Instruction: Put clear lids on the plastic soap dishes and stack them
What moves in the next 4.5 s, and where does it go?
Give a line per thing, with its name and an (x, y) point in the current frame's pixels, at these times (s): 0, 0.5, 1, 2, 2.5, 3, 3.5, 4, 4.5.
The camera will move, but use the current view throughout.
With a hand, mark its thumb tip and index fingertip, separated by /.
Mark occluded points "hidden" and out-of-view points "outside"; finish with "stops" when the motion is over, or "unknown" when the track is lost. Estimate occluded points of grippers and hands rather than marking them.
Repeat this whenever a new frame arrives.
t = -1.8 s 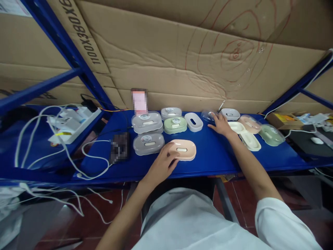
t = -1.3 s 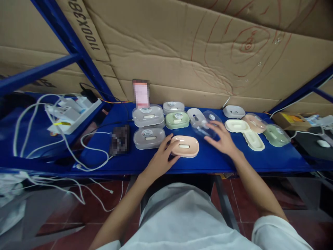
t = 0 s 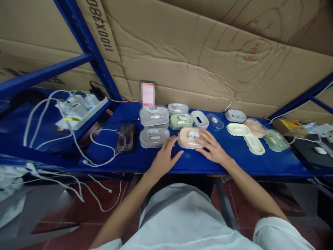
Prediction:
peach soap dish: (191, 138) (181, 105) stops
clear plastic lid: (191, 136) (181, 103) stops
grey slotted soap dish tray: (200, 119) (200, 119) (205, 131) (197, 142) (192, 150) (190, 149) (188, 149) (188, 150) (209, 119)
clear plastic lid: (215, 122) (215, 122) (215, 122) (215, 122) (215, 122) (213, 123) (188, 146) (188, 148) (209, 117)
left hand: (181, 151)/(179, 138) (180, 152)/(183, 146) (183, 156)/(188, 147) (187, 154)/(192, 148) (182, 159)/(185, 154) (181, 159)/(184, 149) (183, 159)/(182, 138) (183, 158)/(183, 139) (182, 156)/(184, 141)
right hand: (198, 149)/(194, 137) (186, 109)/(186, 97) (206, 148)/(204, 139) (210, 156)/(208, 146) (197, 166)/(189, 159) (211, 129)/(215, 121) (194, 160)/(188, 148) (194, 163)/(189, 150) (215, 126)/(216, 115)

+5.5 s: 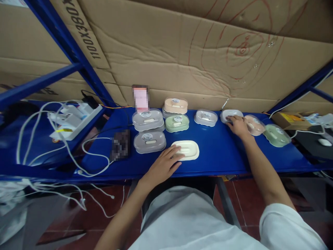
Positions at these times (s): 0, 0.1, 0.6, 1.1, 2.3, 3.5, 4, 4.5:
cream soap dish base: (185, 150) (185, 151) (183, 150) (187, 158) hidden hidden hidden hidden
grey slotted soap dish tray: (231, 116) (227, 124) (199, 142) (185, 148) (182, 151) (186, 144) stops
clear plastic lid: hidden (231, 116) (231, 116) (231, 116) (181, 147) (188, 136) (185, 140) (184, 140)
left hand: (180, 163)/(185, 158) (179, 162)/(185, 158) (177, 160)/(181, 146) (177, 159)/(181, 154) (178, 161)/(176, 141) (178, 159)/(175, 141) (178, 163)/(176, 141) (158, 160)/(156, 141)
right hand: (227, 122)/(227, 118) (224, 127)/(224, 124) (195, 150)/(192, 143) (209, 135)/(203, 126) (185, 163)/(177, 149) (218, 146)/(207, 123) unknown

